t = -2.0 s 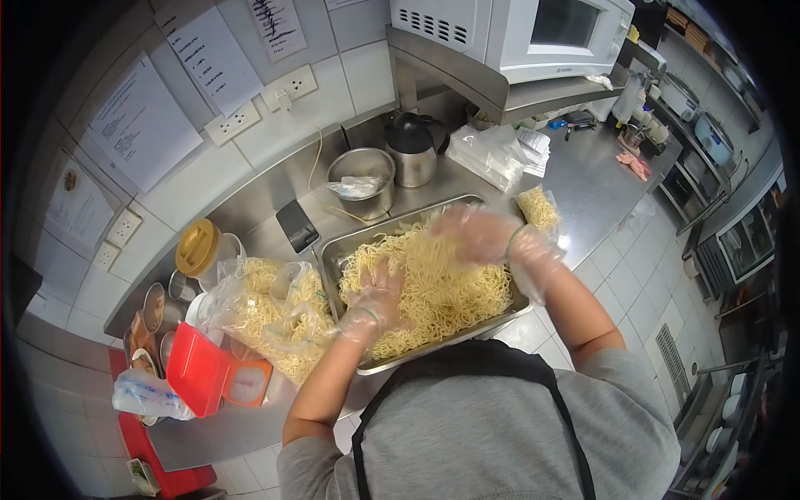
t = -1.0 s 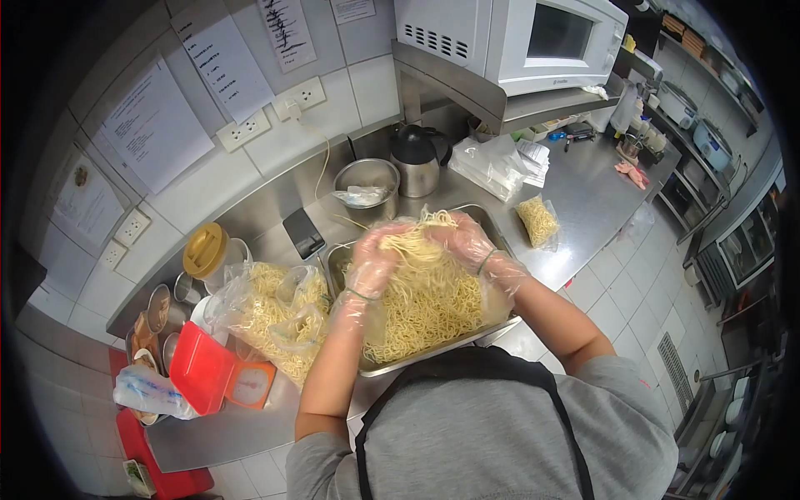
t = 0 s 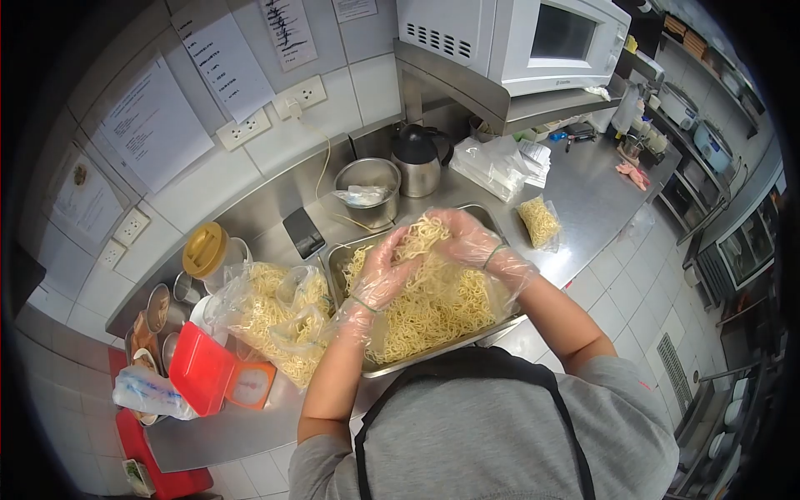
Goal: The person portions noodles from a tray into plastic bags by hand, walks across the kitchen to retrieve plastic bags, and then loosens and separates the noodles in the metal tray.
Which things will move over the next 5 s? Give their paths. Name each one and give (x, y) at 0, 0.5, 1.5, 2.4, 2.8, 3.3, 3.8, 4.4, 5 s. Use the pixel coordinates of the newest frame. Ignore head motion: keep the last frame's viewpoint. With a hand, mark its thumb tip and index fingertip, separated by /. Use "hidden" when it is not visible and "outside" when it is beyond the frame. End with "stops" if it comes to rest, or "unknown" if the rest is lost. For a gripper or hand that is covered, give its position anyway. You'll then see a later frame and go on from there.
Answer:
pile of loose yellow noodles: (422, 287) (425, 289) (432, 291) (416, 296) (422, 291) (426, 260) (429, 266) (420, 281) (423, 287)
left hand: (421, 260)/(409, 229) (437, 262)/(413, 216) (381, 291)/(384, 264) (364, 250)/(362, 248) (418, 286)/(383, 250) (384, 242)/(378, 235) (382, 243)/(390, 229) (395, 333)/(408, 299) (384, 278)/(385, 251)
right hand: (429, 248)/(417, 229) (418, 239)/(419, 220) (445, 248)/(427, 212) (431, 251)/(425, 222) (456, 304)/(446, 246) (450, 216)/(452, 202) (466, 236)/(450, 201) (461, 299)/(448, 272) (453, 268)/(437, 229)

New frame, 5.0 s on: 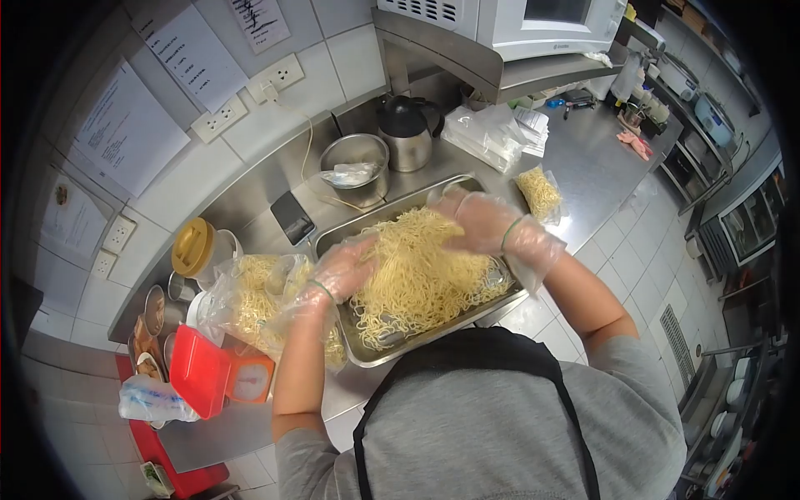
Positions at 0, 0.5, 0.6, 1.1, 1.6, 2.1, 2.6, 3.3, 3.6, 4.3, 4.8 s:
left hand: (375, 264)/(374, 235) (356, 267)/(360, 240) (344, 261)/(346, 234) (356, 265)/(348, 242) (393, 265)/(376, 227) (355, 252)/(354, 231) (378, 285)/(380, 271) (404, 279)/(396, 268) (406, 282)/(397, 269) (370, 254)/(373, 256) (373, 241)/(369, 254)
right hand: (447, 250)/(428, 208) (425, 281)/(408, 276) (419, 259)/(403, 250) (439, 217)/(433, 199) (410, 228)/(406, 195) (420, 256)/(400, 242) (416, 266)/(402, 251) (429, 265)/(406, 250) (410, 270)/(401, 258) (452, 216)/(449, 211) (442, 235)/(443, 230)

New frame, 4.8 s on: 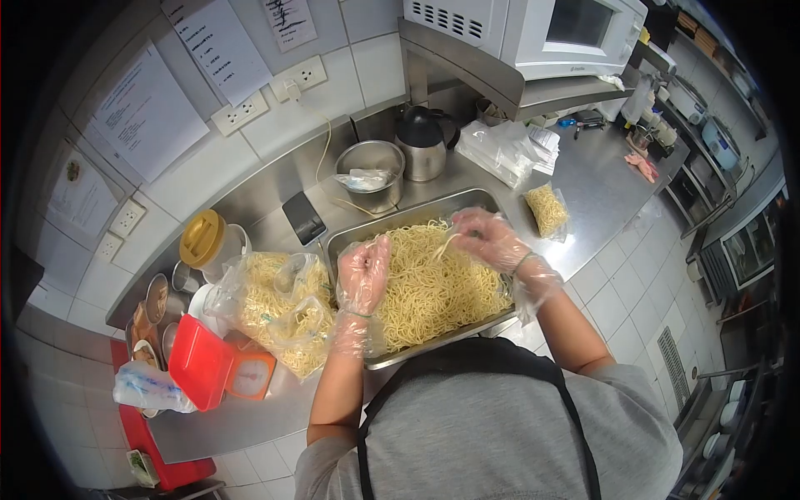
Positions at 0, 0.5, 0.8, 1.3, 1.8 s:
left hand: (388, 245)/(383, 258) (397, 294)/(396, 273) (391, 283)/(389, 276) (370, 254)/(368, 243) (413, 265)/(416, 254)
right hand: (455, 244)/(456, 239) (457, 239)/(452, 237) (452, 285)/(452, 284) (446, 227)/(433, 229) (470, 240)/(461, 243)

